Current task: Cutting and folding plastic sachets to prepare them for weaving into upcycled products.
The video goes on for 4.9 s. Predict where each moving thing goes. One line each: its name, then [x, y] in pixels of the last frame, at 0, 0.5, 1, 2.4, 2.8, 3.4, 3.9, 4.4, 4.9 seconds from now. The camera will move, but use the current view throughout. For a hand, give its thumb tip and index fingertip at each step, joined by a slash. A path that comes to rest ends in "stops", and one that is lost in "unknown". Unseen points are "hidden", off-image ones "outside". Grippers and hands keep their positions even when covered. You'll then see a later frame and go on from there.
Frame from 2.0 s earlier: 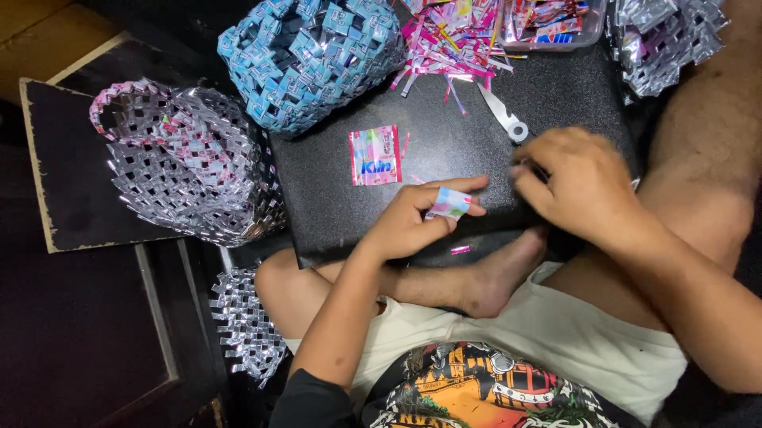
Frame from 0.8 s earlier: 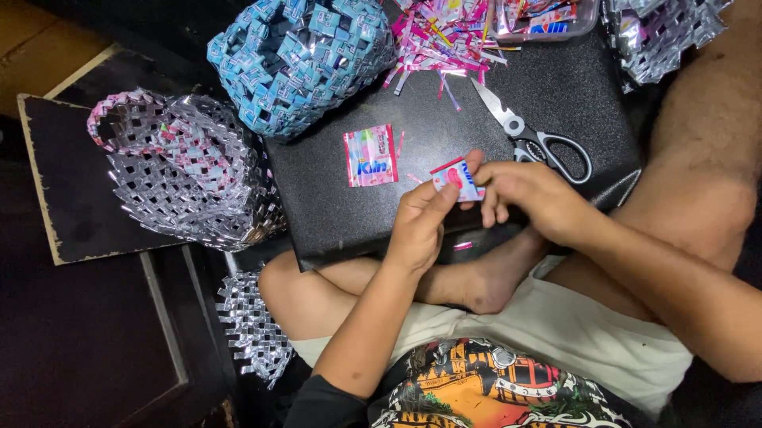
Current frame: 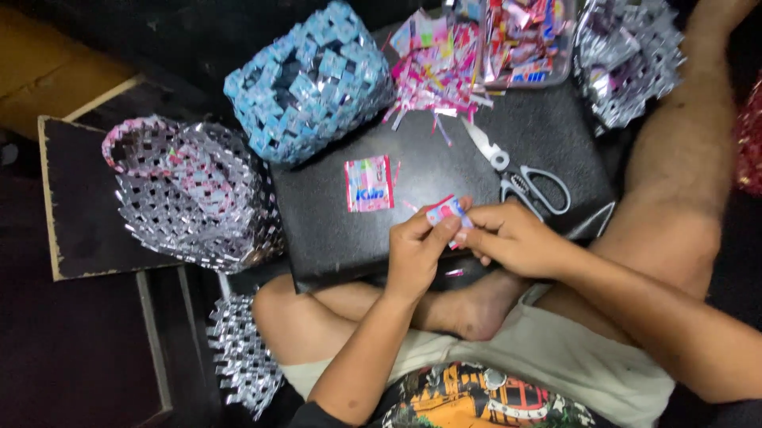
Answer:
black and grey scissors: [505, 168] [505, 168] [498, 170] [405, 256] [408, 254] [412, 253] stops
small pink sachet piece: [449, 218] [445, 217] [404, 216] [361, 210] stops
left hand: [459, 220]/[464, 211] [458, 212]/[465, 220] [406, 203]/[425, 216] [367, 215]/[380, 209] [374, 212]/[377, 228] [376, 212]/[376, 231] [377, 212]/[375, 232] [378, 213]/[378, 232] [378, 215]/[382, 230]
right hand: [463, 237]/[479, 258] [455, 243]/[470, 261] [514, 214]/[525, 181] [431, 303]/[414, 252] [431, 290]/[412, 252] [432, 291]/[413, 252] [430, 289]/[412, 253] [433, 279]/[416, 256] [431, 279]/[415, 257]

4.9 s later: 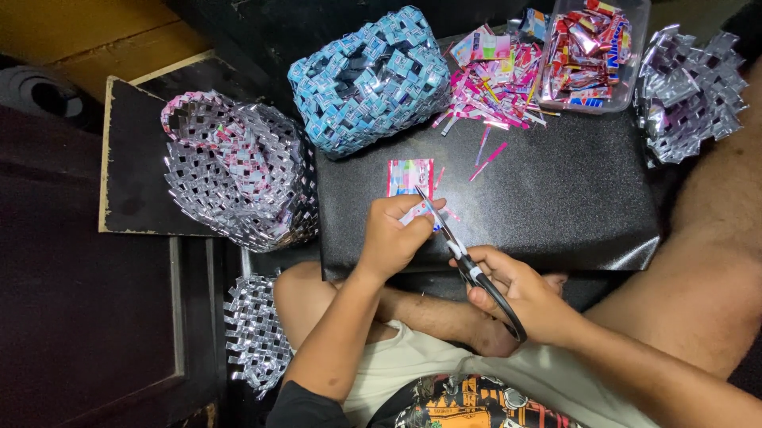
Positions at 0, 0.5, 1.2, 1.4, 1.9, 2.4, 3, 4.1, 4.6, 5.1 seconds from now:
black and grey scissors: [463, 258] [464, 258] [551, 193] [550, 179] [539, 175] stops
small pink sachet piece: [419, 213] [420, 214] [427, 236] [427, 237] [445, 243] [445, 222] [434, 228] [443, 209] [456, 209] [445, 208]
left hand: [430, 216]/[432, 232] [431, 216]/[432, 232] [424, 237]/[433, 236] [422, 235]/[433, 233] [435, 227]/[437, 255] [428, 220]/[429, 223] [429, 212]/[438, 207] [430, 208]/[431, 208] [450, 210]/[450, 202] [432, 201]/[428, 210]
right hand: [469, 288]/[454, 264] [466, 293]/[459, 263] [555, 226]/[577, 194] [555, 207]/[573, 180] [469, 245]/[461, 213] [461, 224]/[452, 208] [453, 243]/[449, 229] [454, 209]/[458, 214] [469, 207]/[476, 213] [460, 210]/[467, 212]

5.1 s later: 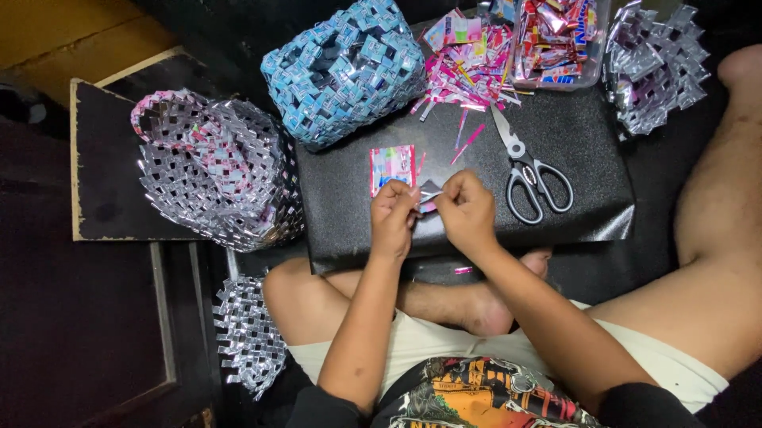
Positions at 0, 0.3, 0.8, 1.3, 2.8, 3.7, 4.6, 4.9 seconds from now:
black and grey scissors: [520, 157] [520, 157] [520, 157] [520, 157] [520, 157] [532, 162] [474, 235] [477, 236]
small pink sachet piece: [427, 195] [440, 193] [439, 204] [432, 197] [694, 41] hidden hidden hidden
pink Klin sachet: [393, 168] [393, 168] [393, 168] [393, 168] [385, 170] [401, 177] [414, 181] [426, 182]
left hand: [415, 189]/[411, 198] [450, 212]/[439, 210] [434, 192]/[430, 209] [429, 197]/[428, 193] [385, 177]/[371, 171] [414, 187]/[401, 184] [426, 195]/[411, 185] [416, 192]/[411, 188]
right hand: [443, 197]/[450, 198] [449, 189]/[457, 190] [450, 200]/[462, 212] [439, 204]/[443, 190] [694, 63]/[728, 46] [533, 196]/[549, 167] [463, 267]/[462, 230] [470, 267]/[463, 232]

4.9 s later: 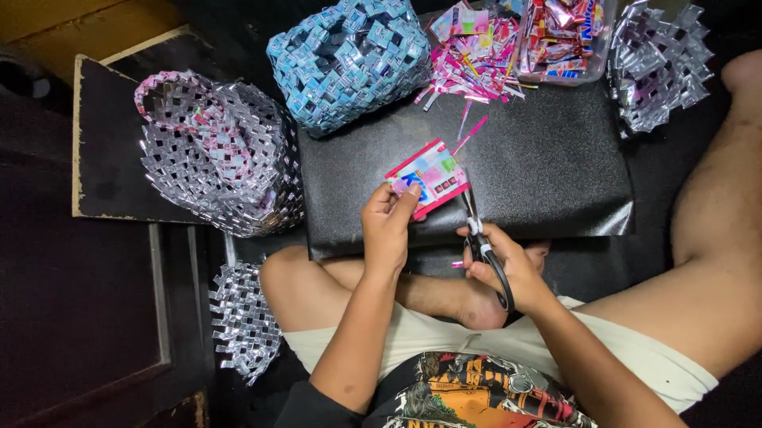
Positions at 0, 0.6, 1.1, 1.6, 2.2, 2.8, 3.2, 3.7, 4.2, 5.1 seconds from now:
black and grey scissors: [477, 237] [463, 244] [459, 241] [460, 240] [461, 239] [463, 234] [466, 231] [479, 224] [459, 242] [461, 236]
pink Klin sachet: [427, 180] [437, 181] [438, 182] [441, 182] [443, 180] [450, 189] [454, 195] [429, 192] [416, 187] [424, 193]
left hand: [417, 189]/[412, 185] [429, 189]/[415, 177] [430, 188]/[417, 177] [433, 189]/[421, 179] [433, 188]/[420, 171] [444, 197]/[426, 171] [449, 201]/[435, 176] [435, 200]/[420, 182] [421, 191]/[410, 187] [430, 197]/[414, 190]
right hand: [469, 267]/[462, 231] [454, 270]/[450, 242] [451, 266]/[449, 239] [451, 264]/[450, 240] [451, 263]/[450, 242] [453, 257]/[454, 239] [456, 251]/[456, 235] [467, 247]/[468, 228] [452, 266]/[446, 242] [454, 259]/[448, 240]

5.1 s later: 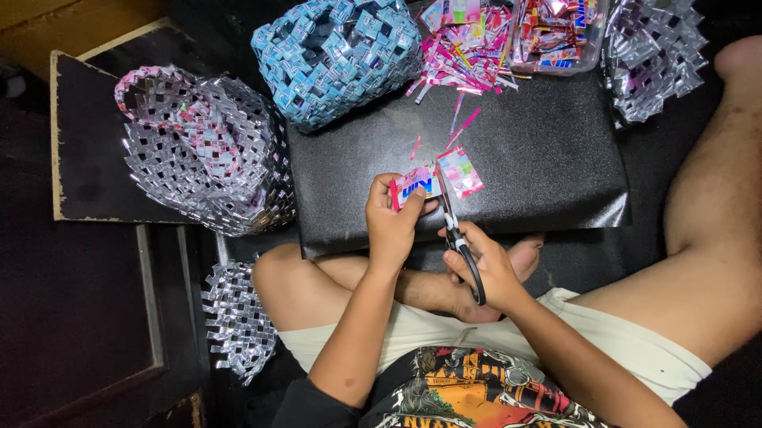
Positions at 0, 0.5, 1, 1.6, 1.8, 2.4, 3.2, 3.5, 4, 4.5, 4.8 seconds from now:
black and grey scissors: [454, 229] [453, 229] [555, 167] [538, 162] stops
pink Klin sachet: [416, 187] [412, 184] [411, 194] [447, 215] [448, 220] [457, 230] [456, 241] [454, 242] [419, 188] [433, 193] [421, 213]
left hand: [421, 191]/[405, 184] [421, 189]/[413, 176] [414, 194]/[414, 213] [450, 209]/[443, 217] [454, 213]/[445, 222] [457, 234]/[455, 215] [436, 223]/[437, 226] [449, 233]/[443, 225] [404, 194]/[414, 205] [423, 213]/[437, 215] [448, 224]/[450, 197]
right hand: [447, 253]/[441, 233] [446, 253]/[441, 236] [539, 199]/[579, 172] [493, 204]/[489, 180] [460, 225]/[458, 205] [471, 222]/[481, 235] [460, 216]/[475, 232] [450, 217]/[471, 235] [454, 228]/[465, 191] [441, 212]/[440, 208] [440, 233]/[452, 256]

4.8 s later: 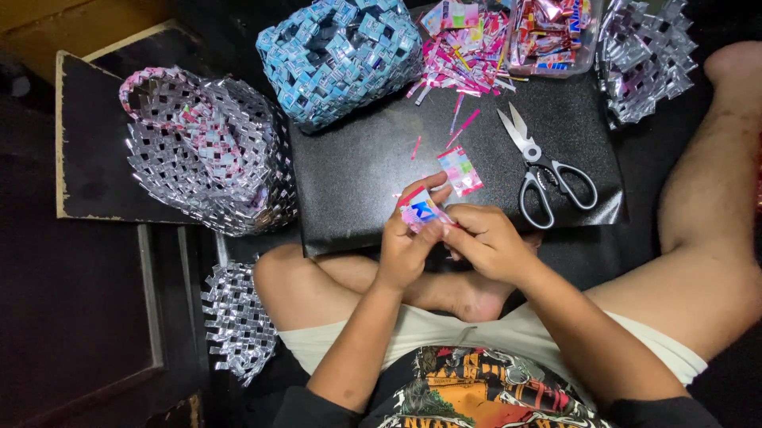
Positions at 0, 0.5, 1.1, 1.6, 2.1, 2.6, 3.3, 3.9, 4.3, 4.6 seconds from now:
black and grey scissors: [537, 160] [537, 160] [543, 168] [512, 238] [474, 253] [466, 249] stops
pink Klin sachet: [421, 210] [432, 216] [443, 198] [429, 206] [434, 216] stops
left hand: [449, 221]/[450, 195] [445, 213]/[455, 191] [449, 209]/[469, 194] [425, 214]/[447, 214] [432, 219]/[430, 235] [431, 219]/[423, 232] stops
right hand: [440, 231]/[452, 254] [446, 234]/[446, 259] [542, 204]/[565, 168] [516, 276]/[511, 224] [473, 282]/[468, 248] [465, 276]/[458, 250] [463, 275]/[455, 250] stops

